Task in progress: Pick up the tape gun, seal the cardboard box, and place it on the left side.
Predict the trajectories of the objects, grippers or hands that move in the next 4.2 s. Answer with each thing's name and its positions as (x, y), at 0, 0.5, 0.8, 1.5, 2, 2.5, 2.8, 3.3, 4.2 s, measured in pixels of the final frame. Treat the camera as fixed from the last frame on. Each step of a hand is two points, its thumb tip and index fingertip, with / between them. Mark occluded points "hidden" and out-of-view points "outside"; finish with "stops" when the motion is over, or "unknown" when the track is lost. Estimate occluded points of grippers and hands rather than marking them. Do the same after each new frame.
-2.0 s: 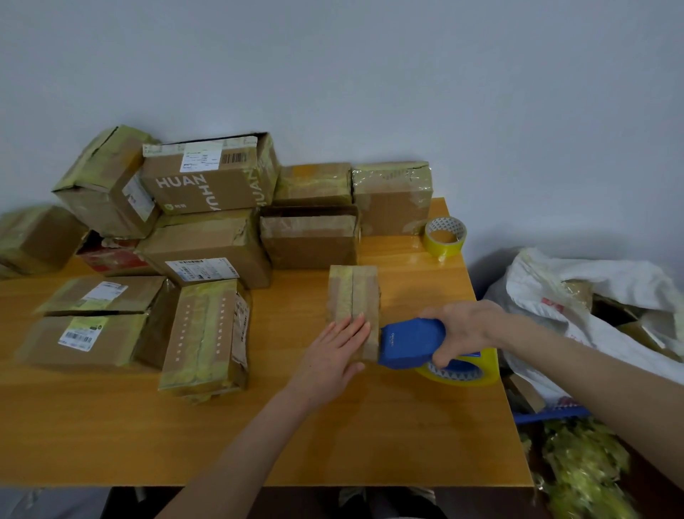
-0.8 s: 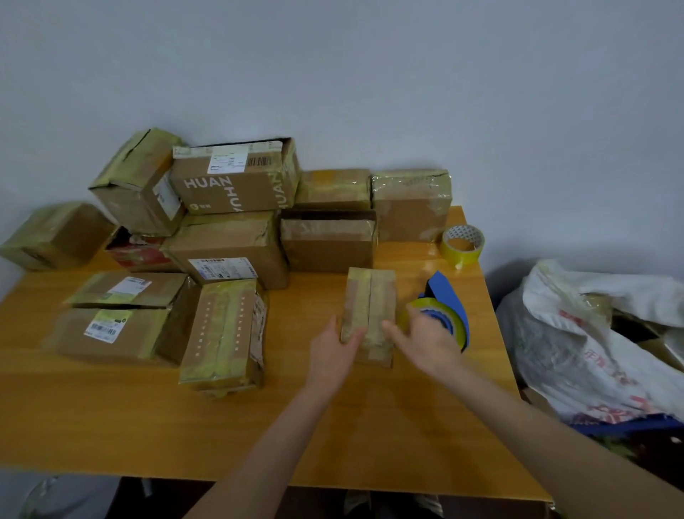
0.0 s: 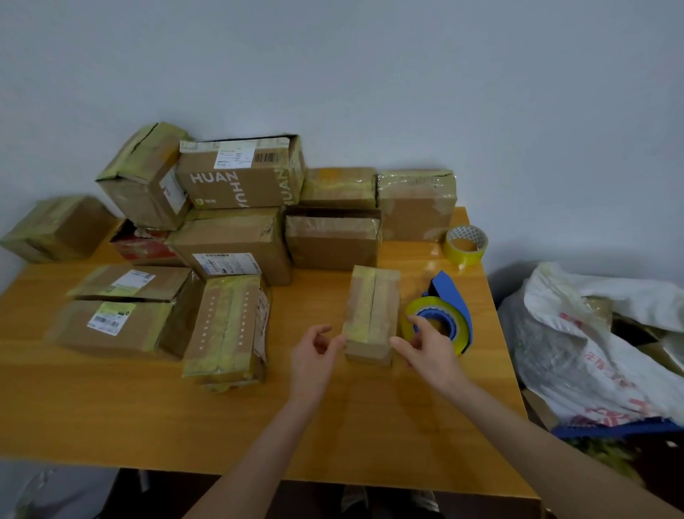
small plain taped cardboard box: (371, 314) (372, 311) (372, 308) (367, 311) (327, 315) (312, 321) (307, 314) (216, 274) (12, 241)
cardboard box with white dots: (228, 331) (228, 331) (228, 331) (228, 331) (234, 330) (253, 329) (240, 325) (91, 309) outside
left hand: (342, 334)/(331, 324) (352, 337)/(344, 324) (365, 342)/(342, 320) (347, 342)/(342, 319) (203, 336)/(179, 331) (230, 351)/(229, 353) (206, 363)/(214, 355) (28, 365)/(41, 361) outside
right hand: (390, 334)/(408, 311) (381, 346)/(397, 305) (369, 343)/(391, 311) (382, 346)/(383, 308) (321, 327)/(349, 302) (308, 340)/(328, 336) (313, 341)/(323, 332) (228, 302)/(237, 289) outside/(14, 249)

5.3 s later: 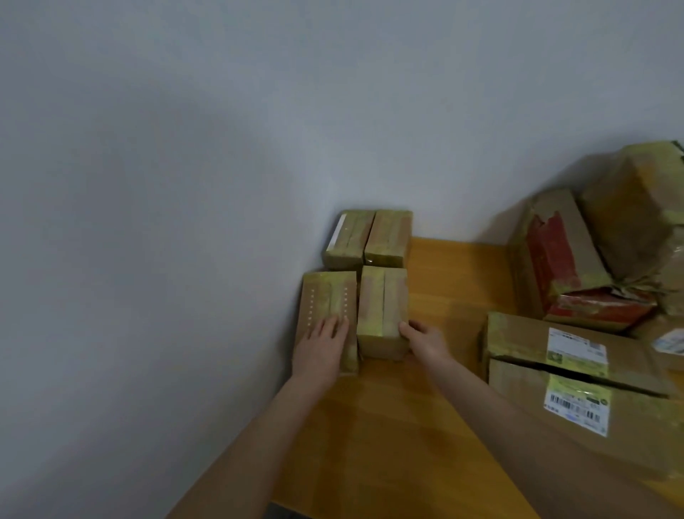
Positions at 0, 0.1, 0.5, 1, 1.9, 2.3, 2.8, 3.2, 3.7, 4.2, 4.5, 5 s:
cardboard box with white dots: (327, 319) (327, 305) (320, 303) (336, 325) stops
wide cardboard box with white and yellow label: (577, 387) (577, 387) (577, 387) (569, 395) outside outside outside outside outside outside outside outside
left hand: (342, 363)/(343, 312) (328, 344)/(347, 300) (347, 328)/(349, 285) (509, 344)/(493, 301) outside outside outside outside outside outside outside outside
right hand: (399, 320)/(408, 320) (397, 323)/(410, 317) (394, 318)/(411, 301) (606, 362)/(628, 336) outside outside outside outside outside outside outside outside

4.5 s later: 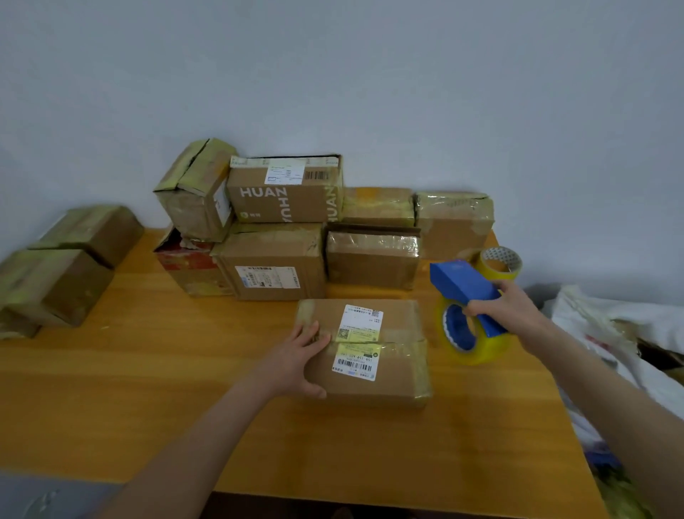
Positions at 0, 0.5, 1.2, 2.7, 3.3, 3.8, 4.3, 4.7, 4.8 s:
blue tape gun with yellow tape: (469, 311) (373, 329) (377, 326) (378, 335) (370, 335) (381, 338) (394, 344) stops
wide cardboard box with white and yellow label: (360, 350) (361, 366) (354, 364) (354, 364) (355, 364) (357, 363) (346, 364) (340, 366) (339, 366)
left hand: (327, 394)/(329, 328) (318, 398)/(329, 343) (328, 316)/(328, 326) (287, 343)/(285, 346) (346, 401)/(323, 334) (345, 401)/(324, 332) (327, 407)/(317, 330) (336, 363)/(329, 328) (336, 364)/(328, 328)
right hand: (463, 312)/(477, 291) (383, 348)/(373, 309) (385, 350)/(375, 310) (379, 350)/(369, 314) (363, 348)/(364, 307) (374, 346)/(373, 311) (382, 353)/(384, 318) stops

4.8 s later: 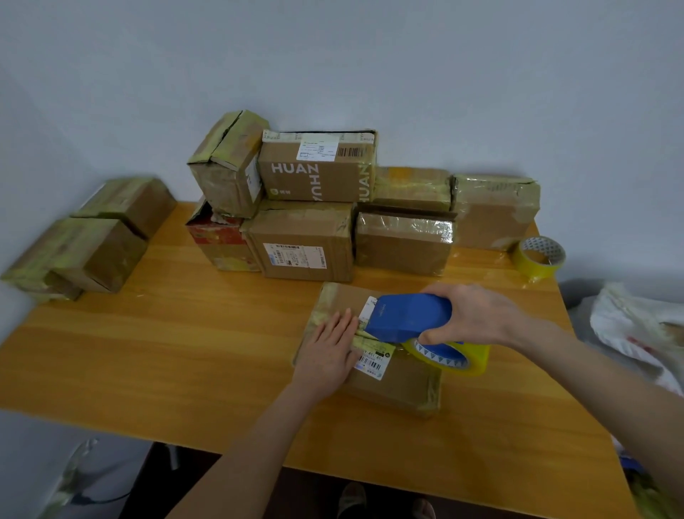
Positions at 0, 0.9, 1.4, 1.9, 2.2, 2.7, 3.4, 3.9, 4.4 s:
blue tape gun with yellow tape: (423, 331) (447, 346) (470, 355) (468, 356) (486, 356) (479, 364) (491, 373) (496, 358) (491, 336)
left hand: (363, 346)/(356, 310) (384, 374)/(366, 319) (384, 374)/(363, 321) (422, 407)/(397, 325) (418, 402)/(396, 327) (418, 353)/(415, 321) (411, 353)/(414, 322) (410, 354)/(415, 325) (443, 376)/(427, 329)
right hand: (413, 337)/(413, 300) (441, 356)/(433, 309) (474, 369)/(458, 322) (469, 378)/(454, 324) (493, 373)/(472, 328) (485, 384)/(468, 331) (496, 389)/(479, 354) (481, 359)/(476, 329) (495, 323)/(499, 322)

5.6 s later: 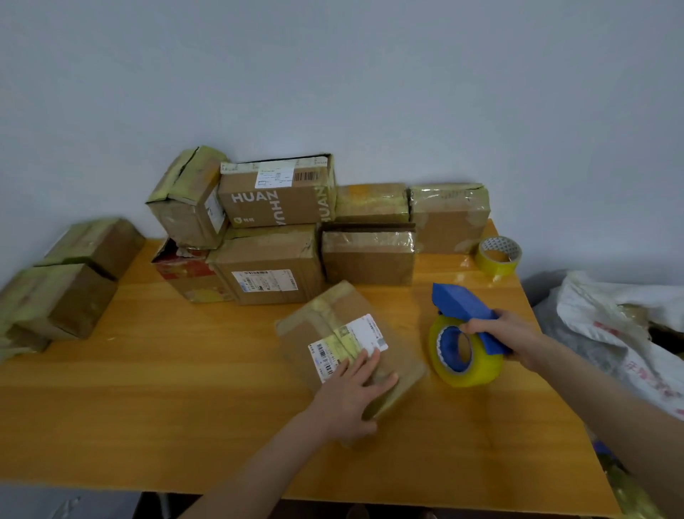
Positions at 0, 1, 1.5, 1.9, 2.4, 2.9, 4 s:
blue tape gun with yellow tape: (466, 336) (480, 302) (441, 316) (424, 330) (416, 338) (429, 342) (500, 363)
wide cardboard box with white and yellow label: (346, 349) (378, 320) stops
left hand: (376, 423)/(399, 369) (375, 314)/(372, 292) (365, 286)/(383, 306) (362, 312)/(366, 319) (350, 320)/(353, 329) (354, 330)/(358, 337) (322, 358)/(323, 366)
right hand: (460, 333)/(470, 325) (481, 320)/(487, 283) (459, 352)/(444, 298) (435, 363)/(427, 309) (424, 356)/(408, 306) (440, 362)/(420, 312) (512, 382)/(482, 328)

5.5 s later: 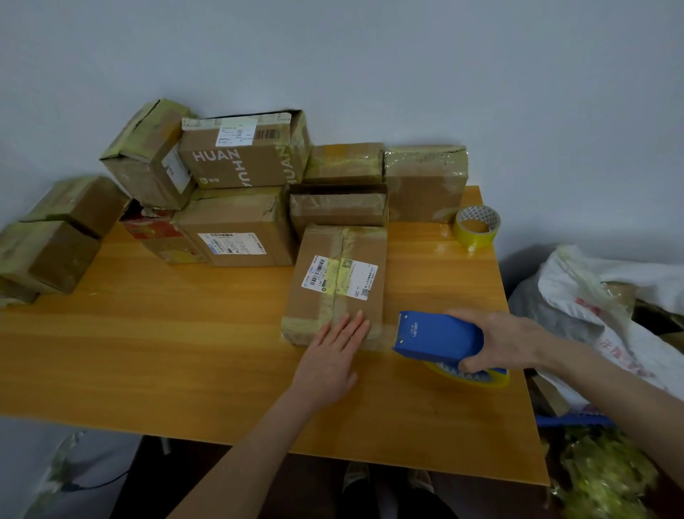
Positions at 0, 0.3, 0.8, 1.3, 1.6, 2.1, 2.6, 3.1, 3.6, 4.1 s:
blue tape gun with yellow tape: (448, 346) (444, 348) (442, 349) (439, 307) (425, 303) stops
left hand: (355, 363)/(366, 315) (354, 367)/(367, 317) (356, 367)/(368, 318) (362, 371)/(370, 318) (365, 366)/(366, 311) (333, 346)/(330, 323) (304, 325)/(276, 303) (288, 329)/(278, 317) (297, 336)/(289, 327) (332, 338)/(291, 286)
right hand: (456, 365)/(437, 314) (444, 361)/(427, 318) (424, 359)/(429, 336) (443, 288)/(446, 294) (445, 285)/(445, 297) (338, 369)/(351, 334) (351, 342)/(371, 303) (372, 331)/(396, 312) (372, 339)/(381, 302) (341, 337)/(369, 297)

